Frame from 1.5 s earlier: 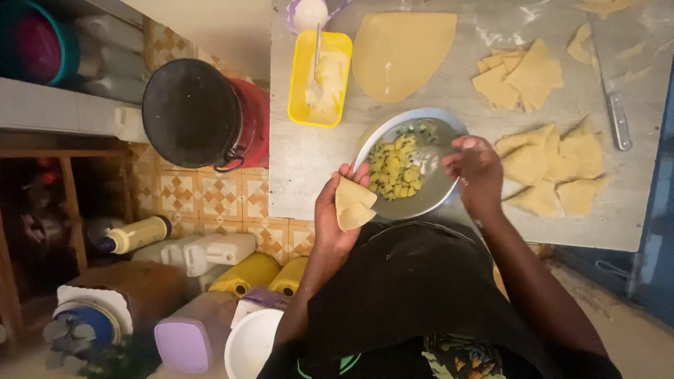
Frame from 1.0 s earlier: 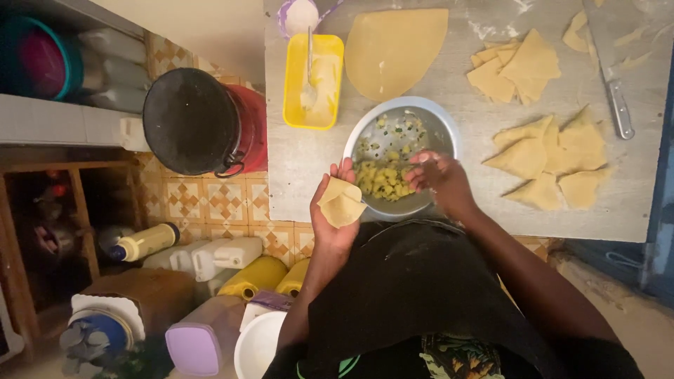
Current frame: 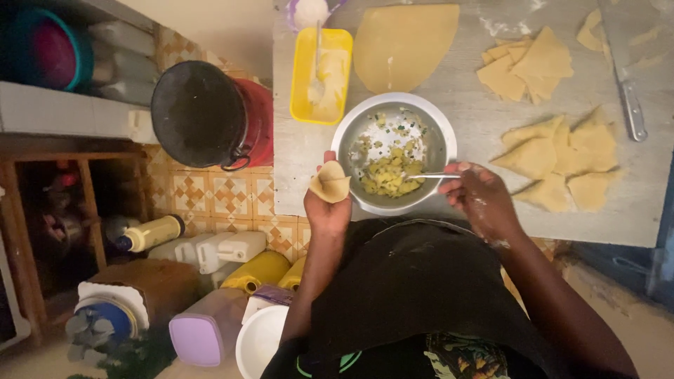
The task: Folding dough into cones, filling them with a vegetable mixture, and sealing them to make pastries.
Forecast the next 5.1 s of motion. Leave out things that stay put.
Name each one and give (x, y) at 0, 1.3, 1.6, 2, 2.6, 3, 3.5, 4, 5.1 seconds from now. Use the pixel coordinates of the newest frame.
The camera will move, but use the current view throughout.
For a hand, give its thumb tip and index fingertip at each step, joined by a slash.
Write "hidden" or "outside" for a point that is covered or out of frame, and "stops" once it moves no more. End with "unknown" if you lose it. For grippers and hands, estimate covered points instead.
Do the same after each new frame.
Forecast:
dough wrapper pastry: (330, 183) (366, 164) (375, 162) (368, 163) (366, 164) (364, 168) (361, 165) (332, 156) (419, 161)
metal spoon: (430, 176) (396, 169) (418, 172) (399, 180) (396, 180) (391, 185) (391, 181) hidden hidden
left hand: (319, 176)/(326, 158) (342, 143)/(356, 142) (351, 137)/(363, 134) (339, 139)/(361, 128) (342, 144)/(352, 132) (343, 142)/(350, 137) (330, 140)/(350, 131) (320, 142)/(336, 119) (418, 177)/(412, 125)
right hand: (463, 170)/(448, 168) (435, 200)/(427, 188) (448, 177)/(433, 167) (413, 185)/(414, 179) (417, 194)/(407, 184) (415, 199)/(403, 195) (418, 192)/(400, 189) (421, 187)/(418, 186) (422, 171)/(425, 135)

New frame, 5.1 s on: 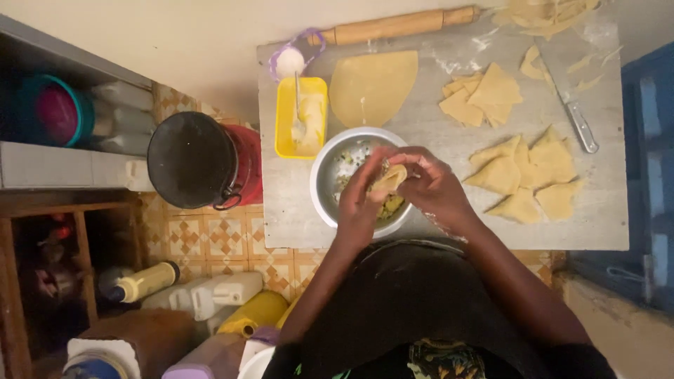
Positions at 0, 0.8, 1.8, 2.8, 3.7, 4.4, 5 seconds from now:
dough wrapper pastry: (388, 181) (415, 184) (420, 192) (416, 179) (416, 189) (432, 195) (570, 204)
left hand: (385, 194)/(379, 151) (406, 190)/(415, 173) (404, 197)/(410, 172) (403, 195)/(401, 168) (412, 202)/(409, 173) (423, 202)/(422, 183) (424, 197)/(434, 185)
right hand: (392, 190)/(392, 159) (418, 183)/(415, 165) (425, 184)/(424, 166) (413, 181)/(425, 166) (418, 203)/(424, 182) (427, 202)/(427, 186) (574, 220)/(583, 211)

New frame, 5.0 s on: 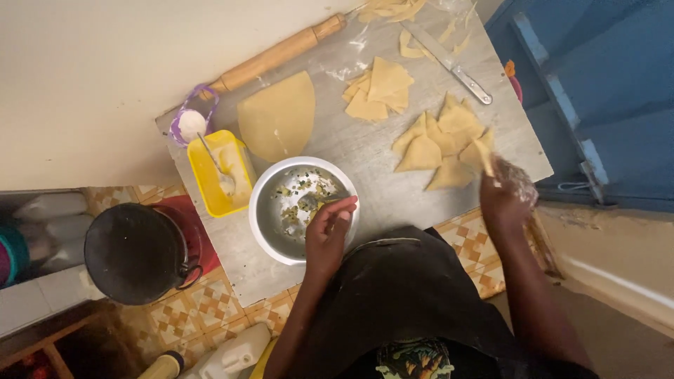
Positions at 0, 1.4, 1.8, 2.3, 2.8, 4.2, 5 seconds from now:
dough wrapper pastry: (484, 158) hidden (475, 173) stops
dough wrapper pastry: (389, 81) (402, 69) (353, 177) (333, 196) (343, 200) (263, 234) (266, 265)
metal spoon: hidden (309, 206) hidden hidden hidden hidden (290, 207)
left hand: (346, 214)/(351, 198) (284, 240)/(291, 230) (325, 202)/(330, 188) (327, 201)/(326, 194) (329, 231)/(332, 232) (243, 222)/(249, 211) (247, 264)/(250, 248)
right hand: (491, 172)/(494, 161) (421, 57)/(417, 47) (369, 149)/(357, 135) (349, 186)/(347, 157) (351, 209)/(357, 190) (280, 232)/(269, 214) (299, 201)/(296, 199)

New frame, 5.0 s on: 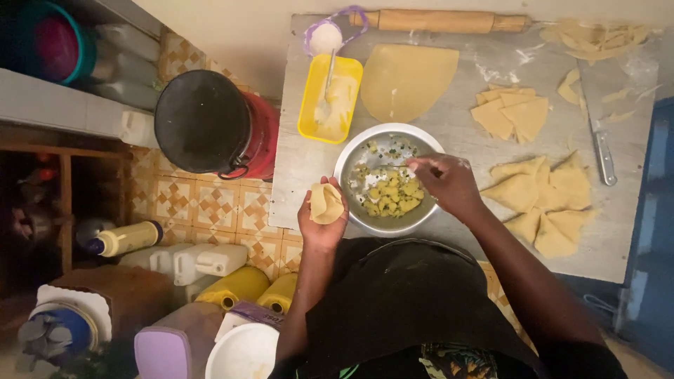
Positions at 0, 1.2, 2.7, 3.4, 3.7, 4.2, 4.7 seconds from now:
dough wrapper pastry: (325, 203) (333, 217) stops
metal spoon: (400, 166) (418, 214) (416, 213) (423, 208) (419, 203) (418, 209) (426, 199)
metal bowl of vegetable filling: (391, 179) (398, 190) (395, 187) (395, 187) (397, 188) (395, 188) (392, 187)
left hand: (311, 192)/(323, 179) (319, 203)/(331, 193) (318, 202)/(328, 194) (321, 205)/(330, 195) (321, 203)/(331, 194) (318, 206)/(327, 198) (318, 207)/(327, 198)
right hand: (413, 166)/(409, 163) (431, 234)/(421, 221) (432, 226)/(424, 217) (433, 221)/(434, 216) (437, 222)/(434, 218) (441, 230)/(440, 226) (451, 233)/(444, 218)

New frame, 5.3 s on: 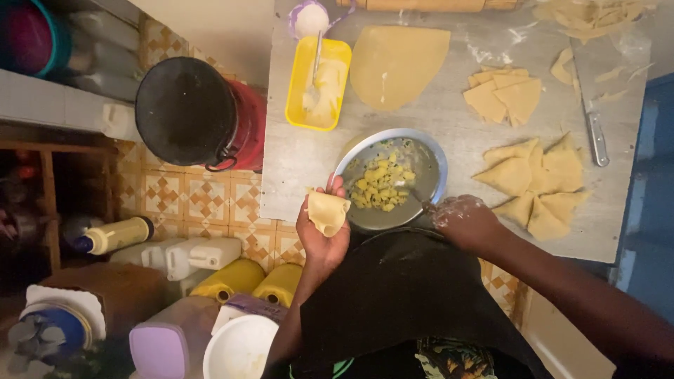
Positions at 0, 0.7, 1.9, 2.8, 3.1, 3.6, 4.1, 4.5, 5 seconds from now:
metal spoon: (417, 196) (413, 198) (419, 189) (414, 197) (414, 173) (410, 195) (404, 186) (404, 182) (413, 167)
metal bowl of vegetable filling: (389, 181) (385, 178) (386, 179) (384, 182) (381, 168) (384, 172) (381, 167) (379, 166) (373, 166)
right hand: (440, 222)/(441, 221) (433, 219)/(426, 210) (444, 217)/(443, 210) (430, 210)/(440, 218) (437, 194)/(434, 191) (416, 190)/(423, 211) (428, 181)/(416, 181) (425, 174)/(412, 175) (442, 161)/(430, 160)

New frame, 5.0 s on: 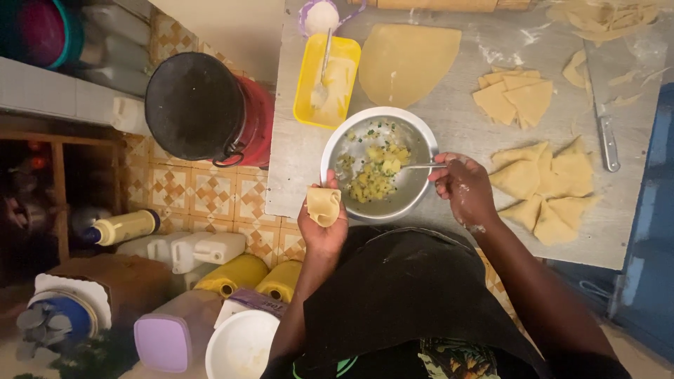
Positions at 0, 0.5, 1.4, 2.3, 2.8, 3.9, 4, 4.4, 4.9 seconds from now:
dough wrapper pastry: (323, 205) (329, 206) (320, 203) (316, 203) (336, 180) (381, 167) (371, 155) (358, 142) (375, 154)
metal spoon: (419, 166) (425, 170) (404, 186) (412, 182) (427, 168) (446, 172) (445, 172) (449, 170) (411, 160)
left hand: (312, 192)/(318, 186) (317, 192)/(323, 185) (308, 191)/(313, 184) (303, 190)/(309, 186) (355, 176)/(344, 171) (378, 148)/(381, 151) (341, 130)/(354, 125) (340, 132)/(353, 127) (353, 131)/(373, 126)
right hand: (449, 161)/(437, 159) (451, 169)/(437, 170) (429, 175)/(413, 175) (438, 173)/(427, 176) (458, 160)/(449, 162) (482, 168)/(474, 167) (481, 168)/(474, 167) (494, 166)/(485, 167) (445, 165)/(430, 164)

